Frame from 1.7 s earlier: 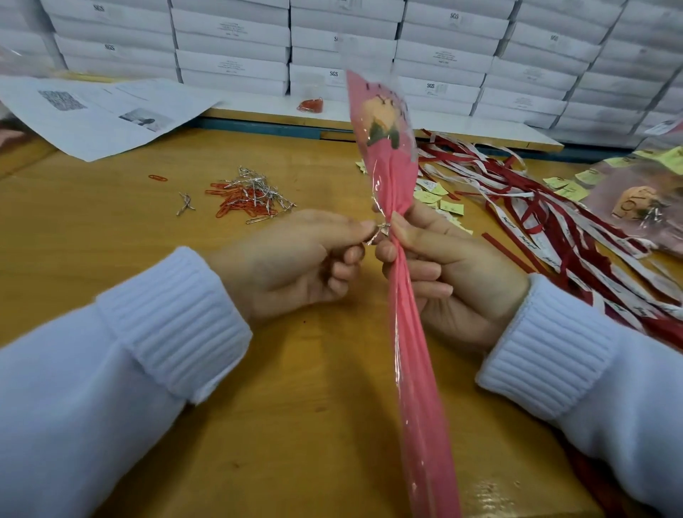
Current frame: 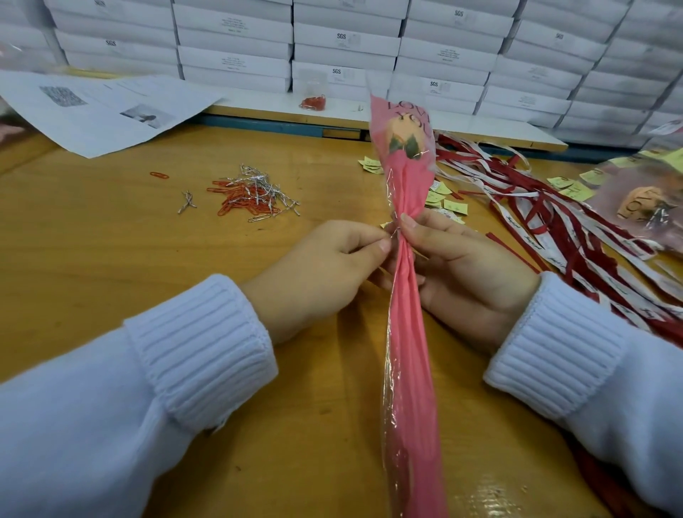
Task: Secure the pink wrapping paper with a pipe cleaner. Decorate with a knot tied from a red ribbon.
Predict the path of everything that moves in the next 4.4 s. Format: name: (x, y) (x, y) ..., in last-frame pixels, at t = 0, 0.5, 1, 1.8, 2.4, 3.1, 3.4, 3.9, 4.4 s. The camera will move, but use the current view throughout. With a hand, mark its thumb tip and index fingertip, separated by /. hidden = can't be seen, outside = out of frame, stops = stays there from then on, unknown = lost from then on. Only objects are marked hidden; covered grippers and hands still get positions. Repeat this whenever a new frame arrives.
flower wrapped in pink paper and cellophane: (406, 288) (407, 279) (405, 277) (400, 293) (396, 290) (395, 294) (396, 295) (373, 300) (359, 311)
silver pipe cleaner tie: (393, 229) (396, 225) (399, 221) (393, 231) (388, 230) (390, 234) (391, 237) (377, 240) (371, 246)
red ribbon: hidden hidden hidden hidden hidden hidden hidden (572, 360) (565, 305)
right hand: (396, 227)/(392, 226) (401, 213)/(399, 220) (396, 212)/(391, 214) (393, 235)/(391, 233) (390, 235)/(380, 249) (390, 223)/(375, 240) (393, 230)/(388, 248) (439, 240)/(442, 246) (512, 260)/(518, 255)

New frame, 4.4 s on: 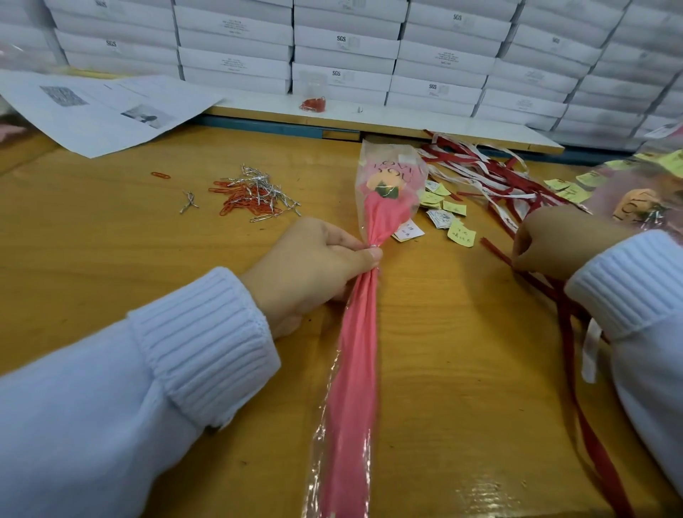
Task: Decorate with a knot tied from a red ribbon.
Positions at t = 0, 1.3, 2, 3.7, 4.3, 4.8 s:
flower wrapped in pink paper and cellophane: (361, 310) (361, 273) (384, 289) (385, 285) (391, 303) (395, 315)
silver pipe cleaner tie: (372, 246) (347, 209) (381, 228) (376, 225) (389, 245) (380, 269)
red ribbon: (562, 304) (494, 311) (431, 279) (393, 261) (400, 270) (397, 278)
red ribbon: hidden hidden hidden (562, 305) (490, 370) (490, 370)
left hand: (383, 256)/(384, 265) (362, 219)/(363, 222) (394, 243)/(400, 242) (389, 237)/(390, 239) (403, 255)/(403, 261) (373, 260)/(372, 274)
right hand: (511, 261)/(516, 256) (454, 305)/(449, 312) (402, 277)/(405, 280) (525, 203)/(526, 179) (389, 263)/(386, 271) (388, 283)/(385, 284)

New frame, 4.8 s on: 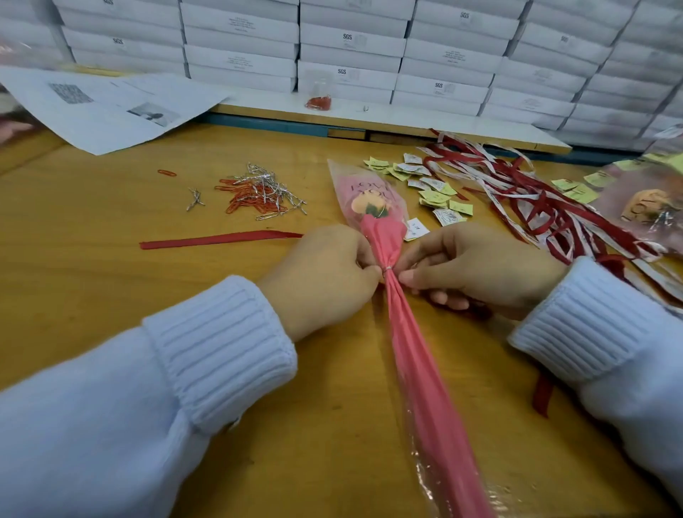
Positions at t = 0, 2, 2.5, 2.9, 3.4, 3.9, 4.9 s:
flower wrapped in pink paper and cellophane: (400, 315) (441, 310) (441, 310) (417, 312) (363, 315) stops
red ribbon: (406, 278) hidden hidden hidden (409, 285) (372, 259) (388, 270)
white printed ribbon: hidden hidden hidden hidden (479, 317) (431, 271) (410, 268)

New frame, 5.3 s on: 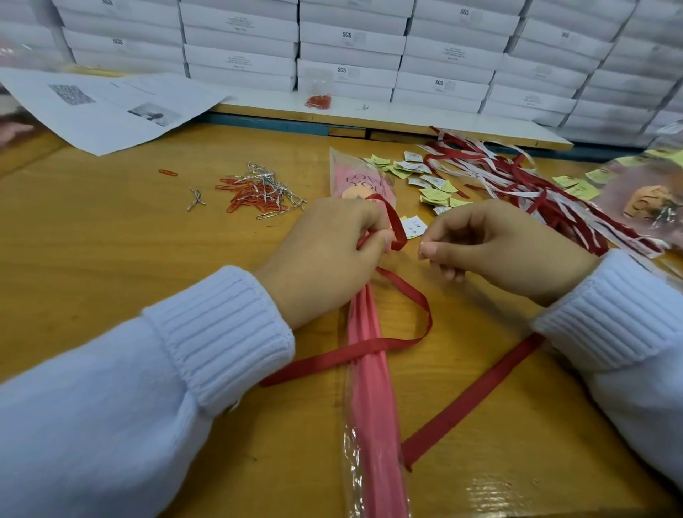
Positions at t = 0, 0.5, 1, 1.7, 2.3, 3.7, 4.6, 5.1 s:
flower wrapped in pink paper and cellophane: (363, 312) (363, 312) (363, 312) (376, 318) (379, 311) (379, 311) (379, 311) (367, 313)
red ribbon: (382, 269) (382, 269) (369, 257) (390, 258) (382, 249) (384, 252) (392, 221) (379, 223)
white printed ribbon: (424, 251) hidden hidden hidden (539, 215) stops
left hand: (393, 228)/(389, 250) (402, 218)/(395, 246) (353, 174)/(370, 169) (397, 269)/(388, 269) (360, 259)/(368, 233) (350, 221)/(372, 227) (378, 234)/(396, 211) (373, 232)/(380, 228)
right hand: (419, 247)/(417, 260) (452, 213)/(457, 163) (434, 199)/(419, 209) (462, 194)/(458, 160) (388, 250)/(379, 240) (429, 221)/(410, 215) (402, 212)/(395, 199) (382, 262)/(374, 231)

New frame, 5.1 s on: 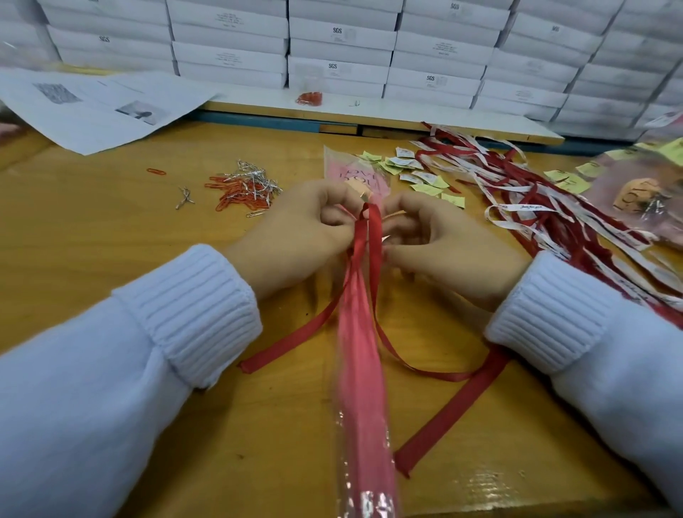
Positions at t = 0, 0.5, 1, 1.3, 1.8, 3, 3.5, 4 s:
flower wrapped in pink paper and cellophane: (356, 310) (381, 311) (382, 310) (388, 311) (383, 310) (379, 307) (370, 309) (360, 311)
red ribbon: (368, 219) (373, 223) (359, 219) (359, 222) (357, 234) (354, 228) (356, 227) (372, 247)
left hand: (362, 228)/(369, 224) (366, 225)/(378, 223) (381, 209)/(368, 209) (383, 215)/(365, 217) (390, 216)/(355, 222) (375, 202)/(375, 236) unknown
right hand: (371, 258)/(363, 227) (347, 280)/(350, 236) (351, 263)/(356, 233) (356, 247)/(367, 228) (354, 252)/(363, 226) (363, 237)/(373, 243) (367, 212)/(362, 196) (397, 188)/(397, 189)

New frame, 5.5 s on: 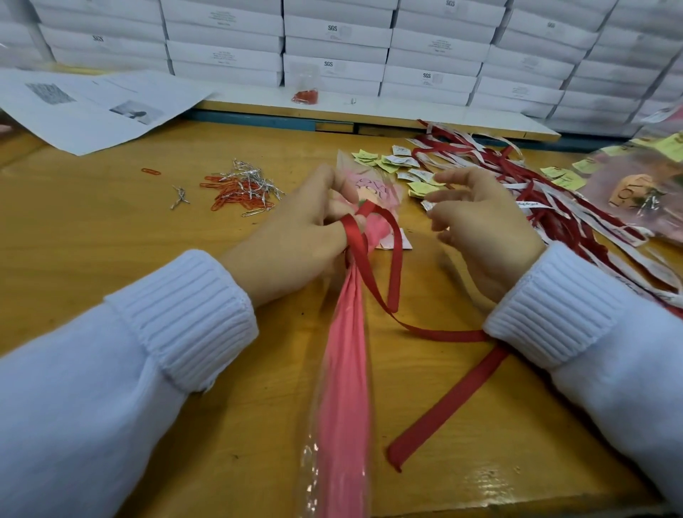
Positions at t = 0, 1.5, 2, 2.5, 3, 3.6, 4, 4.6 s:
flower wrapped in pink paper and cellophane: (349, 304) (370, 309) (372, 307) (373, 305) (360, 308) (378, 308) stops
red ribbon: (359, 233) (367, 247) (369, 241) (375, 229) (363, 249) (368, 252) (369, 258) (364, 258)
left hand: (365, 220)/(361, 205) (372, 239)/(370, 248) (372, 230)/(376, 240) (367, 229)/(368, 237) (375, 231)/(376, 249) (320, 236)/(341, 233) (310, 231)/(327, 235) (347, 225)/(337, 232)
right hand: (426, 213)/(429, 173) (381, 252)/(373, 227) (372, 238)/(373, 242) (470, 217)/(444, 224) (362, 256)/(364, 241) (379, 246)/(385, 254) (387, 252)/(391, 263) (379, 244)/(378, 253)

